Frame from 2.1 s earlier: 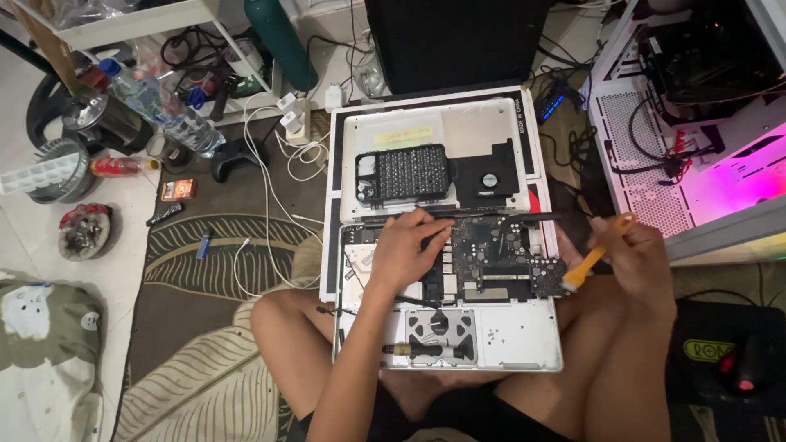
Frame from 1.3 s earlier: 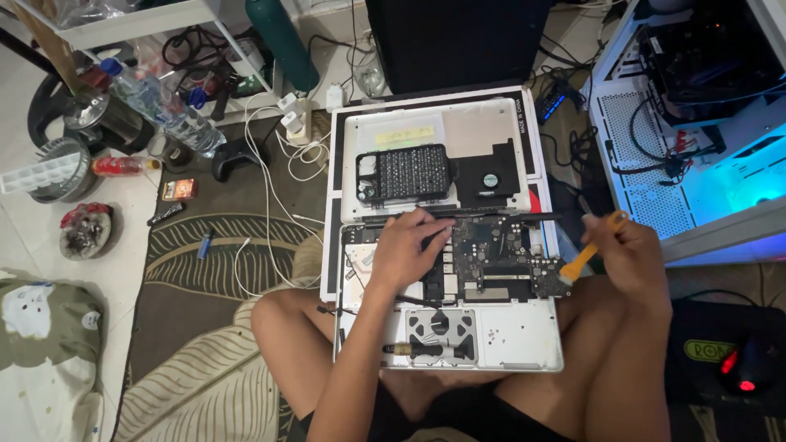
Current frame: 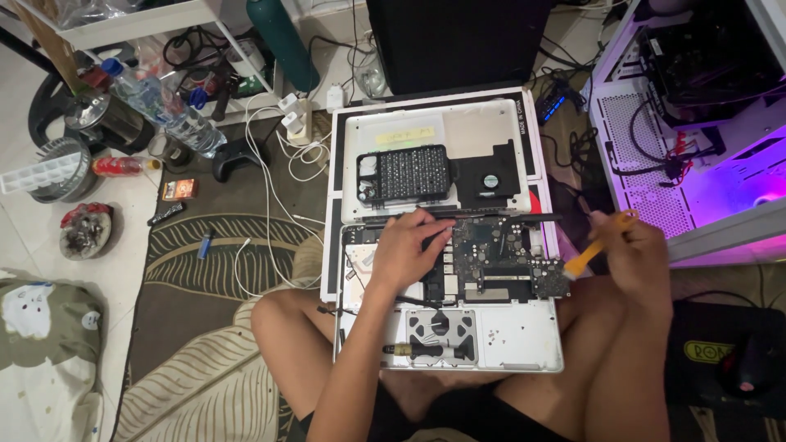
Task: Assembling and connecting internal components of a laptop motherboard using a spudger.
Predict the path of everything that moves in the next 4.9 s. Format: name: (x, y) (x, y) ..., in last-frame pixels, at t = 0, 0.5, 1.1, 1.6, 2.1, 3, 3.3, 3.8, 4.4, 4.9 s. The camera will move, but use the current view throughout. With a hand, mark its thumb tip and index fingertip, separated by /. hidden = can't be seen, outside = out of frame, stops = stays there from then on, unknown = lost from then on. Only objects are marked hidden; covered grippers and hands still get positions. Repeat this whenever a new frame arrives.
small orange cleaning brush: (598, 246) (605, 246) (586, 251) (583, 244) (579, 241) (576, 250) (572, 247) (569, 247) (569, 251) (576, 245)
right hand: (599, 219)/(592, 240) (606, 218)/(600, 239) (585, 230)/(579, 241) (585, 223)/(578, 234) (582, 222)/(576, 234) (577, 233)/(569, 244) (574, 232)/(566, 243) (573, 232)/(563, 245) (568, 233)/(563, 247) (579, 227)/(570, 236)

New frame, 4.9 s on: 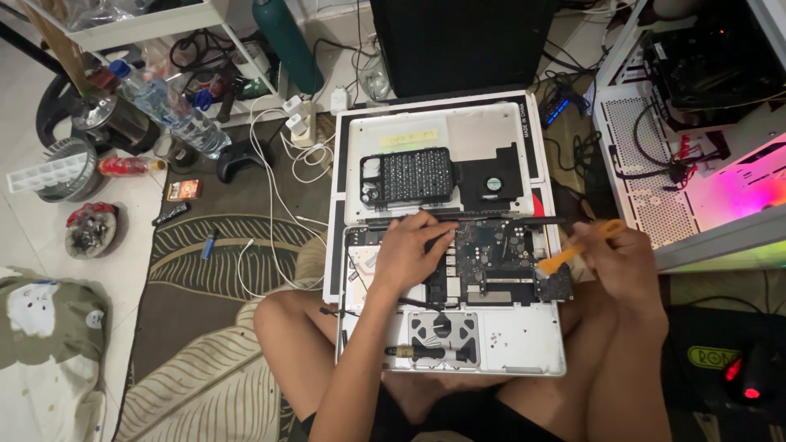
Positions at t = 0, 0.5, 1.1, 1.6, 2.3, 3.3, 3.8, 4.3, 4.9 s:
small orange cleaning brush: (580, 248) (579, 251) (576, 244) (582, 250) (593, 245) (603, 269) (606, 261) (612, 245) (595, 254)
right hand: (582, 230)/(573, 239) (583, 232)/(574, 244) (578, 226)/(570, 238) (585, 230)/(575, 240) (601, 227)/(592, 239) (603, 249)/(597, 264) (610, 244)/(602, 253) (623, 223)/(612, 240) (598, 233)/(590, 248)

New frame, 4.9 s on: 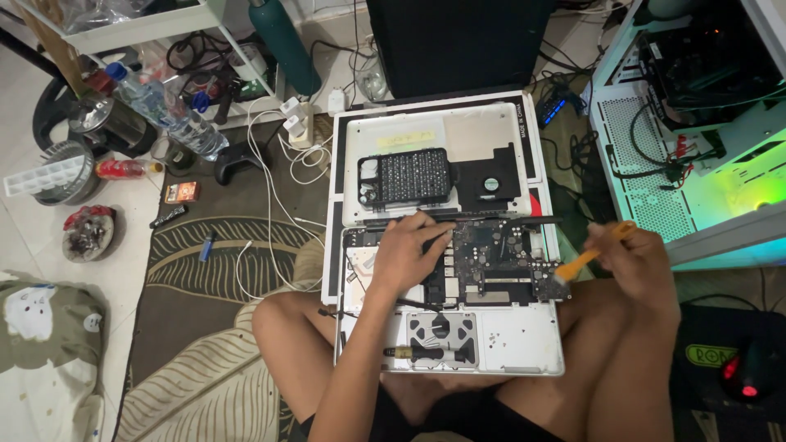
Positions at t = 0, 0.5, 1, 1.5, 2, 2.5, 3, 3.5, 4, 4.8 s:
small orange cleaning brush: (593, 253) (567, 271) (566, 249) (567, 246) (576, 235) (567, 235) (555, 251) (548, 252) (556, 231) (593, 209)
right hand: (596, 231)/(589, 247) (564, 256)/(556, 271) (565, 236)/(560, 244) (567, 229)/(560, 245) (579, 219)/(571, 232) (570, 221)/(564, 234) (553, 235)/(561, 269) (549, 241)/(549, 260) (551, 229)/(559, 262) (610, 198)/(595, 203)

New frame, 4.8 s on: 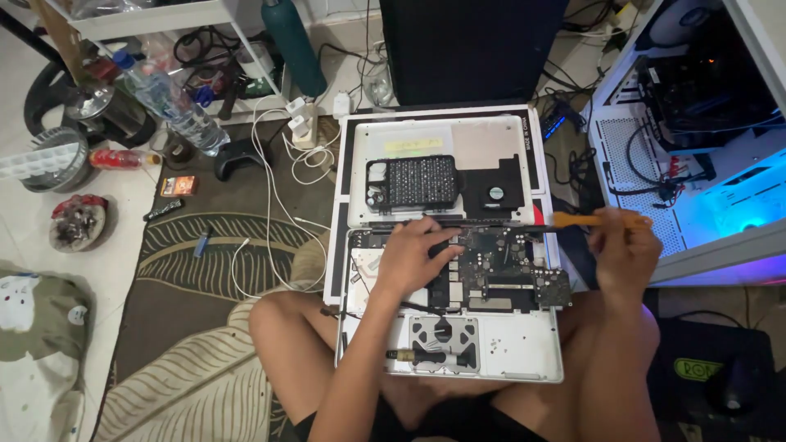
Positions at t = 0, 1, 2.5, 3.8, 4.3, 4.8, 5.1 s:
small orange cleaning brush: (597, 221) (535, 253) (525, 267) (522, 267) (524, 258) stops
right hand: (614, 211)/(599, 216) (531, 251)/(529, 261) (520, 259)/(520, 276) (520, 259)/(523, 284) (525, 251)/(524, 275) stops

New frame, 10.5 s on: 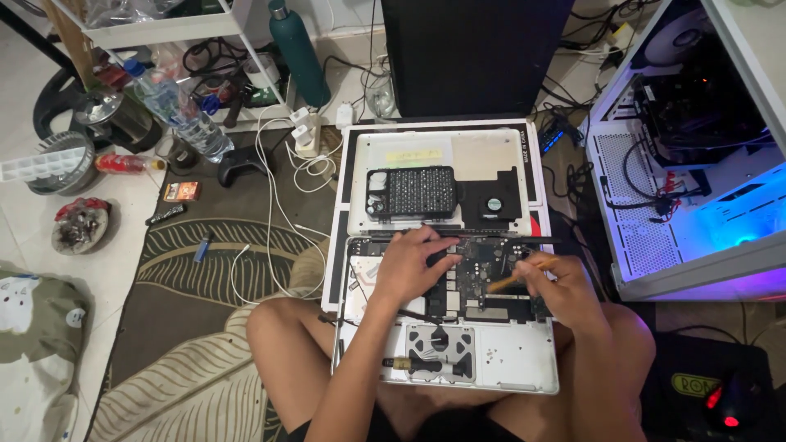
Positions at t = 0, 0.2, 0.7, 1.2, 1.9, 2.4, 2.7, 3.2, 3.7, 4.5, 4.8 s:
right hand: (519, 267)/(526, 294) (521, 262)/(521, 285) (523, 259)/(523, 280) (519, 260)/(518, 279) (520, 267)/(525, 293) (518, 266)/(525, 294) (521, 265)/(527, 294) (516, 268)/(525, 294) (518, 267)/(527, 295) (518, 265)/(526, 295) (516, 266)/(519, 287)

